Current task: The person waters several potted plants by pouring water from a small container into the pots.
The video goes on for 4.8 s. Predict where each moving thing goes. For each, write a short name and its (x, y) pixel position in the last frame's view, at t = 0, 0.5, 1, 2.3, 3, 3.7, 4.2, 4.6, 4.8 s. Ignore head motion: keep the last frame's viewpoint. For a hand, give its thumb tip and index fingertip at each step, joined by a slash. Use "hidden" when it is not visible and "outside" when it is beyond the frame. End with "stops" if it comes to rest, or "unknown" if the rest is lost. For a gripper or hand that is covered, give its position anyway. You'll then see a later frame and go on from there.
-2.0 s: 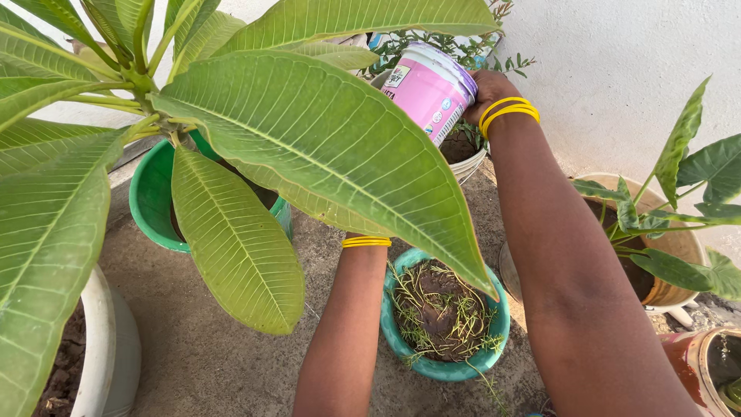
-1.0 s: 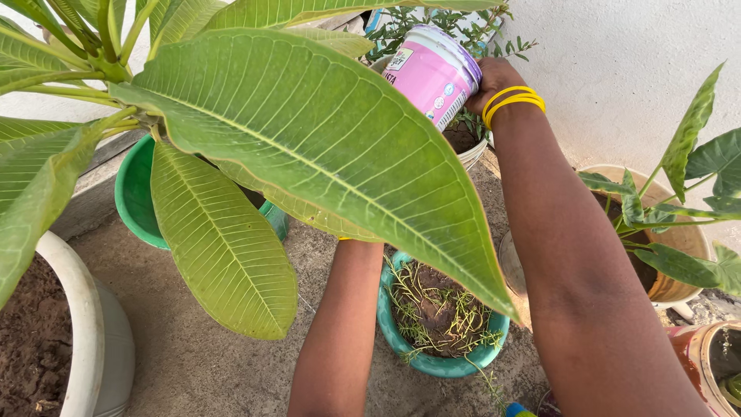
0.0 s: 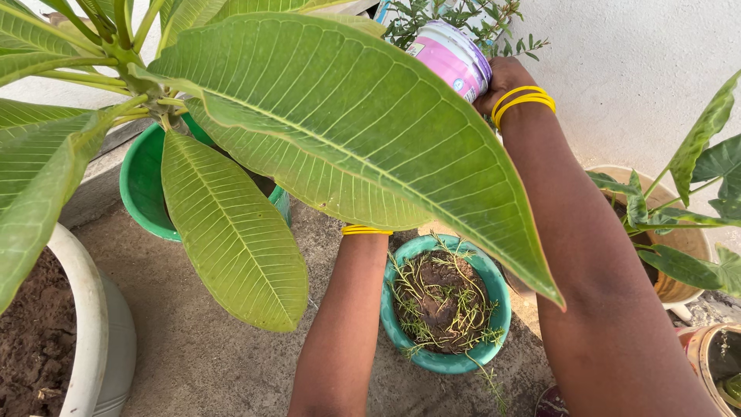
pink plastic paint tub: (448, 64) (409, 137) (444, 39) (418, 129) (454, 149) (437, 129) (438, 34) outside outside
left hand: (351, 151)/(371, 140) (347, 148)/(371, 135) (347, 151)/(370, 138) (356, 147)/(392, 134) (364, 195)/(431, 161) (340, 170)/(410, 138) (351, 62)/(415, 44) outside outside
right hand: (479, 63)/(468, 60) (470, 85)/(470, 86) (471, 87)/(472, 85) (466, 91)/(446, 59) (531, 82)/(503, 45) (507, 175)/(496, 171) outside outside outside

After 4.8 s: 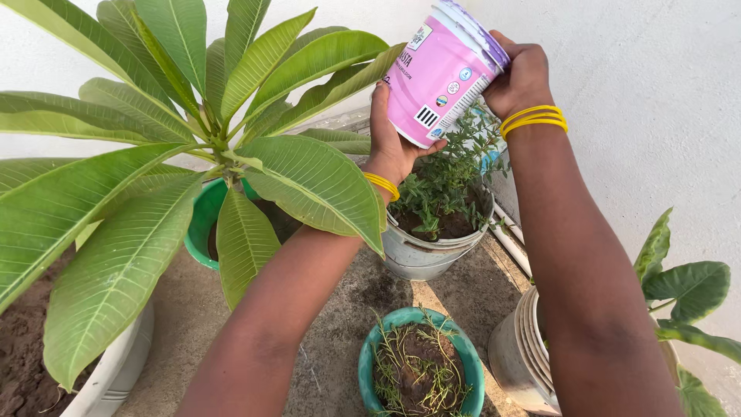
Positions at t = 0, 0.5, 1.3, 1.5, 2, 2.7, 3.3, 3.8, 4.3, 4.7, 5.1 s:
left hand: (379, 83)/(418, 85) (384, 66)/(372, 77) (394, 59)/(388, 74) (395, 54)/(387, 66) (390, 85)/(411, 109) (399, 84)/(407, 106) (401, 82)/(407, 104) (403, 92)/(407, 112) (399, 106)/(404, 119) stops
right hand: (505, 46)/(487, 30) (497, 54)/(475, 38) (497, 76)/(484, 60) (498, 75)/(485, 59) (502, 70)/(480, 59) (504, 75)/(484, 64) (504, 69)/(482, 59) (503, 71)/(481, 62) (499, 82)/(478, 73) (504, 82)/(484, 75) (504, 82)/(484, 72)

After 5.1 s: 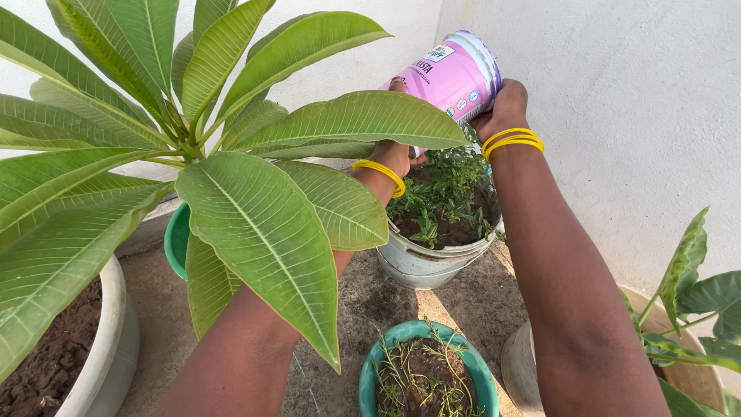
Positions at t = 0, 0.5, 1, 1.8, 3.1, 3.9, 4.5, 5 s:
pink plastic paint tub: (446, 83) (442, 88) (437, 95) (440, 97) (423, 91) (431, 36) outside outside
left hand: (400, 113)/(402, 124) (400, 117)/(407, 124) (402, 126)/(415, 134) (396, 116)/(402, 131) (386, 123)/(398, 126) (367, 28)/(383, 52) outside outside
right hand: (499, 83)/(478, 75) (496, 87)/(477, 79) (492, 96)/(477, 92) (495, 97)/(475, 91) (491, 68)/(486, 47) (518, 7)/outside outside outside

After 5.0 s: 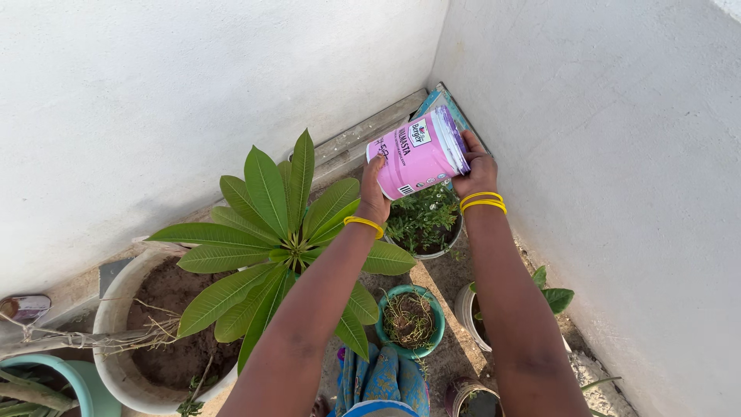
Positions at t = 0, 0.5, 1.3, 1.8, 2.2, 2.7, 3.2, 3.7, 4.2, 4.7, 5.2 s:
pink plastic paint tub: (417, 154) (418, 156) (421, 150) (422, 153) (418, 156) (413, 158) (413, 156) (422, 141) (426, 123) stops
left hand: (379, 155)/(383, 149) (382, 154)/(383, 147) (385, 150)/(385, 142) (387, 151)/(380, 140) (382, 157)/(381, 149) (379, 156)/(380, 150) (380, 153)/(376, 146) (387, 140)/(386, 133) (391, 120)/(390, 115) stops
right hand: (463, 154)/(463, 130) (472, 148)/(463, 133) (475, 144)/(463, 128) (474, 147)/(460, 131) (471, 150)/(459, 136) (465, 149)/(454, 138) (466, 151)/(454, 138) (478, 134)/(465, 121) (484, 119)/(472, 105) stops

